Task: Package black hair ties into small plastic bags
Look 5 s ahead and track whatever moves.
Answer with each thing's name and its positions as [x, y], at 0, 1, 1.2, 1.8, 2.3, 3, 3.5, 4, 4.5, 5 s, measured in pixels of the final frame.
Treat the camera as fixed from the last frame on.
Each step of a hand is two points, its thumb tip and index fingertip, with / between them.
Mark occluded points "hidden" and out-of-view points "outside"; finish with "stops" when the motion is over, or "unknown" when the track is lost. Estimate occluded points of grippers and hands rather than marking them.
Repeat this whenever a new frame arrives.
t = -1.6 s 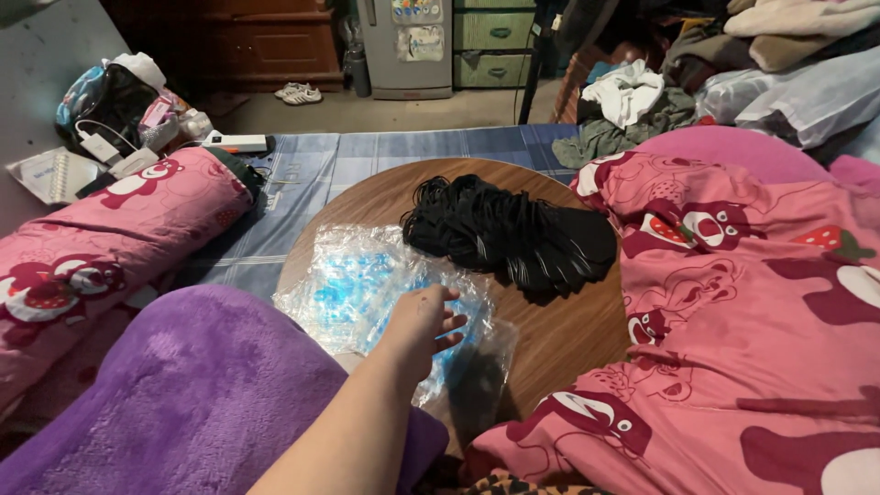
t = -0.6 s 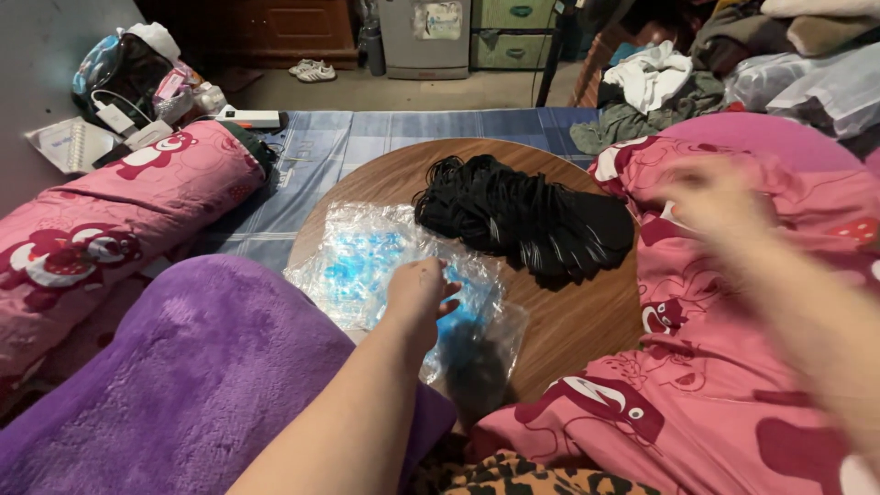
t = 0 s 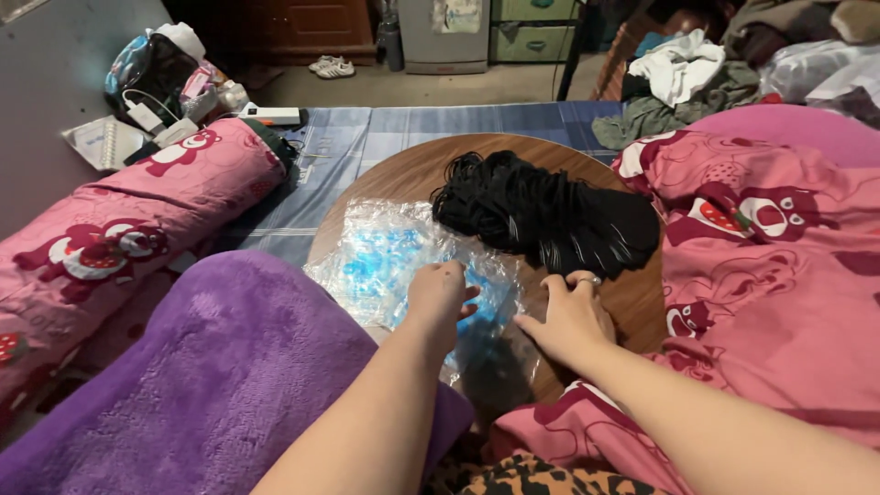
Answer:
small clear plastic bag with blue print: [495, 360] [516, 339] [493, 346] [491, 374] [492, 378] [494, 379] [494, 379] [495, 380] [492, 375] [484, 371]
pile of black fabric masks: [577, 237] [577, 237] [577, 237] [577, 237] [577, 237] [584, 235] [568, 284] [587, 305] stops
black fabric mask: hidden hidden hidden hidden hidden hidden hidden [576, 285] [592, 254] [543, 255]
left hand: [459, 267]/[456, 272] [462, 275]/[459, 284] [463, 285]/[472, 300] [488, 350]/[467, 346] [486, 348]/[465, 340] [488, 351]/[463, 340] [484, 348]/[465, 341] [486, 344]/[460, 337] [478, 331]/[461, 332] [521, 245]/[499, 222]
right hand: [518, 324]/[543, 286] [531, 301]/[539, 293] [509, 325]/[521, 309] [528, 311]/[530, 290] [549, 292]/[551, 278] [542, 298]/[575, 269] [550, 322]/[574, 321] [581, 292]/[631, 295] [606, 257]/[621, 271] [555, 250]/[538, 232]

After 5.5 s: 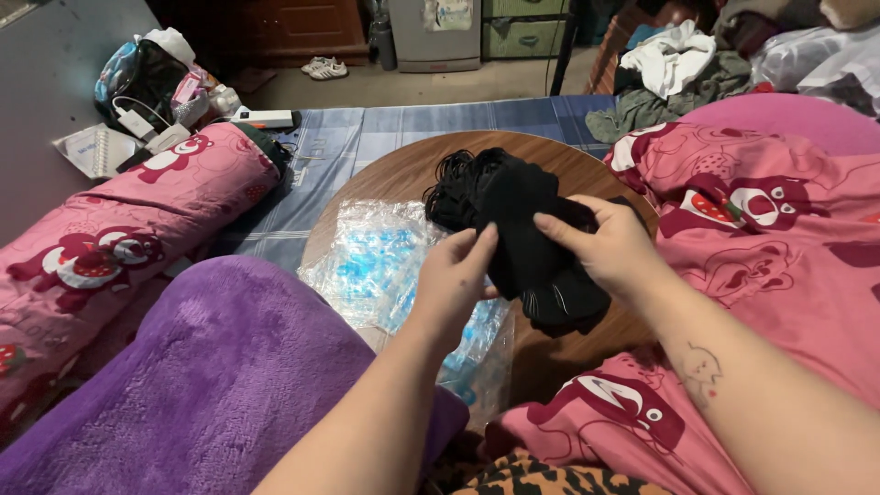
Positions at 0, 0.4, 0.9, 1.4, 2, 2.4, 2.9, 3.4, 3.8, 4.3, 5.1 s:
black fabric mask: [523, 241] [504, 248] [470, 234] [472, 238] [467, 240] [446, 230] [502, 252] [466, 233] [505, 254] [511, 261] [515, 265]
black fabric mask: hidden hidden hidden [565, 283] [565, 273] [550, 265] [540, 266] [520, 237] [511, 255] [515, 261] [517, 265]
left hand: [497, 234]/[503, 249] [498, 219]/[511, 246] [457, 218]/[470, 232] [460, 223]/[473, 235] [454, 228]/[464, 243] [434, 228]/[448, 244] [512, 272]/[516, 271] [480, 233]/[491, 251] [463, 207]/[502, 236] [470, 205]/[505, 233] [507, 229]/[524, 256]
right hand: [524, 224]/[533, 222] [520, 231]/[531, 236] [546, 253]/[570, 256] [568, 281]/[634, 273] [587, 273]/[613, 250] [565, 240]/[570, 226] [541, 261]/[546, 251] [540, 232]/[551, 217] [533, 221]/[536, 198] [526, 233]/[527, 208] [520, 238]/[523, 213]

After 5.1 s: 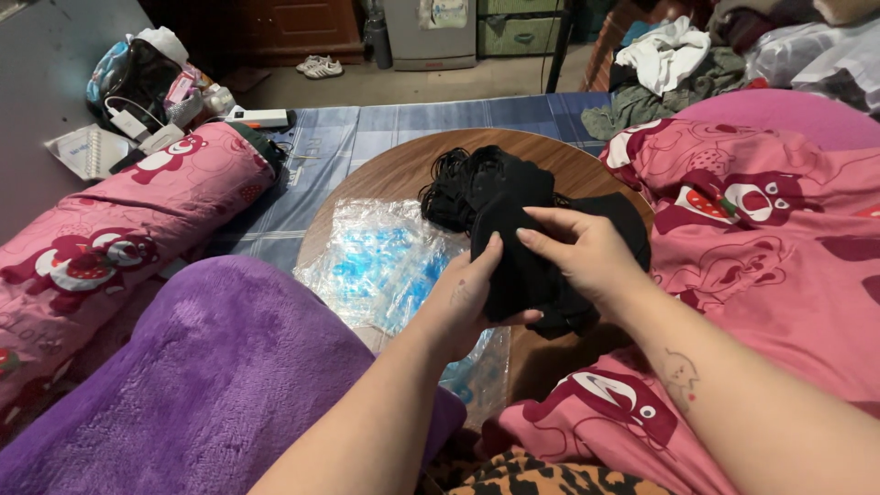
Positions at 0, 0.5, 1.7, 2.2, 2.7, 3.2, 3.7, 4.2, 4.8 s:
black fabric mask: [512, 261] [512, 271] [446, 236] [452, 240] [453, 240] [451, 239] [451, 237] [477, 237] [505, 257]
black fabric mask: [514, 261] [512, 271] [446, 236] [452, 240] [453, 240] [451, 239] [451, 237] hidden hidden
black fabric mask: hidden hidden hidden [562, 280] [560, 288] [558, 284] [532, 253] [528, 257] [512, 257]
left hand: [503, 225]/[520, 252] [527, 251]/[530, 274] [415, 215]/[435, 235] [421, 219]/[436, 239] [422, 218]/[439, 239] [420, 217]/[439, 240] [427, 219]/[447, 242] [499, 245]/[496, 260] [465, 196]/[499, 240]
right hand: [517, 235]/[519, 209] [498, 232]/[494, 206] [547, 262]/[581, 264] [553, 285]/[609, 274] [557, 306]/[609, 281] [570, 315]/[585, 299] [545, 236]/[547, 226] [534, 237]/[545, 226] [523, 222]/[529, 205]

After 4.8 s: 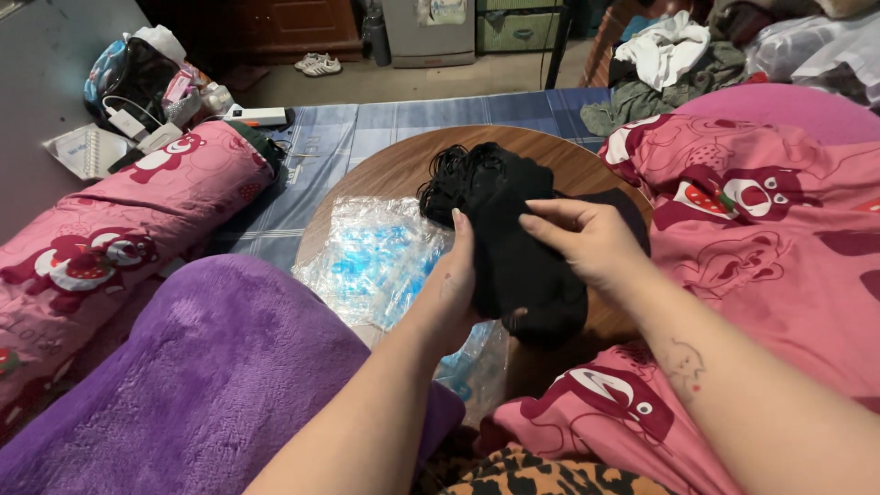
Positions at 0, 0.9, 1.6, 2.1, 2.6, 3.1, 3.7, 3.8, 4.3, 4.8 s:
black fabric mask: [506, 253] [511, 263] [509, 269] [504, 255] [478, 235] [466, 236] [472, 240] [473, 242] [448, 230] [496, 245]
black fabric mask: [513, 253] [514, 263] [509, 269] [504, 255] [478, 235] [466, 235] [472, 240] [473, 242] [448, 230] hidden
black fabric mask: hidden hidden hidden hidden [544, 299] [544, 299] [561, 294] [561, 293] [556, 260] [534, 262]
left hand: [466, 193]/[500, 236] [511, 239]/[519, 260] [531, 264]/[528, 285] [497, 230]/[505, 271] [447, 208]/[468, 244] [442, 216]/[464, 244] [449, 223]/[469, 251] [449, 223]/[469, 251] [431, 218]/[448, 243] [506, 252]/[502, 257]
right hand: [524, 218]/[530, 201] [512, 228]/[514, 202] [496, 233]/[492, 224] [501, 244]/[511, 227] [535, 243]/[539, 239] [541, 276]/[594, 277] [567, 281]/[595, 268] [570, 276]/[597, 265] [570, 221]/[585, 219] [519, 252]/[521, 242]

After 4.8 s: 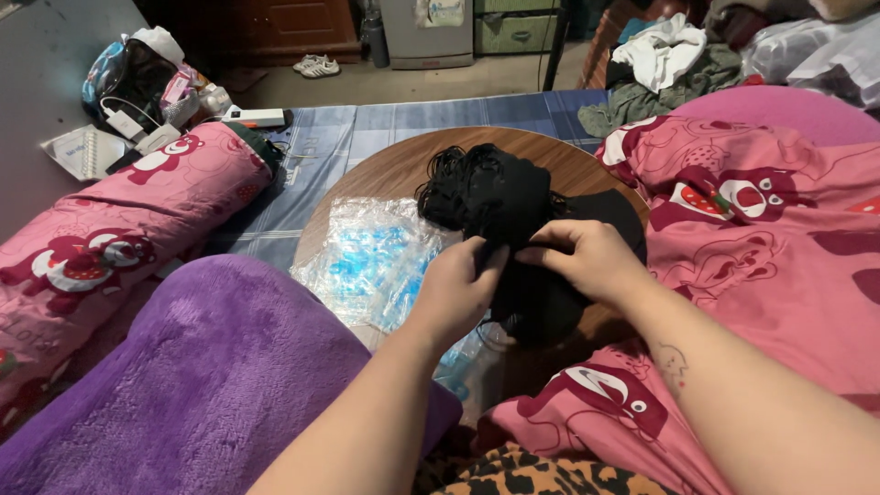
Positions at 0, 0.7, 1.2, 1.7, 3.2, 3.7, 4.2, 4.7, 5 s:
black fabric mask: [492, 245] [457, 237] [508, 266] [509, 271] [512, 259] [520, 255] [505, 261] stops
black fabric mask: [531, 261] [512, 244] [514, 266] [513, 271] [512, 259] [520, 255] [505, 261] stops
left hand: [502, 251]/[498, 256] [451, 223]/[465, 242] [470, 204]/[487, 247] [509, 237]/[503, 258] [518, 251]/[511, 273] [510, 243]/[517, 254] [506, 233]/[512, 254] [523, 267]/[522, 278] [526, 263]/[523, 282]
right hand: [515, 251]/[518, 242] [541, 222]/[549, 218] [513, 227]/[515, 215] [508, 229]/[509, 215] [515, 230]/[525, 212] [531, 215]/[541, 209] [512, 223]/[520, 210] [499, 217]/[504, 197] [495, 224]/[494, 221]

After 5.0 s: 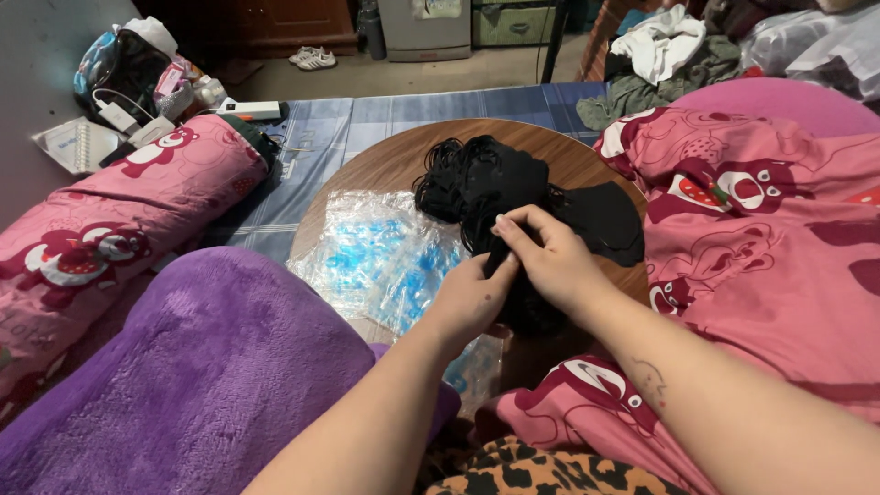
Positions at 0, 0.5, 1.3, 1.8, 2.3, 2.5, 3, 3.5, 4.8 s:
black fabric mask: [500, 256] [499, 249] [455, 226] [460, 225] [438, 229] [437, 227] [487, 241] [453, 222] [500, 257]
black fabric mask: [500, 256] [499, 249] [455, 226] [460, 225] [438, 229] [437, 227] hidden hidden hidden
black fabric mask: hidden hidden [534, 288] [537, 284] [546, 286] [544, 277] [525, 249] [503, 227] [504, 257]
left hand: [524, 256]/[521, 275] [498, 218]/[505, 250] [426, 190]/[448, 213] [371, 187]/[450, 196] [362, 195]/[426, 210] [415, 200]/[435, 229] [505, 256]/[496, 254] [468, 221]/[472, 239] [515, 223]/[513, 252]
right hand: [493, 216]/[491, 213] [508, 229]/[511, 222] [532, 260]/[557, 250] [539, 285]/[580, 262] [569, 265]/[584, 248] [576, 232]/[575, 214] [514, 242]/[517, 230] [540, 211]/[556, 212] [509, 216]/[506, 198]

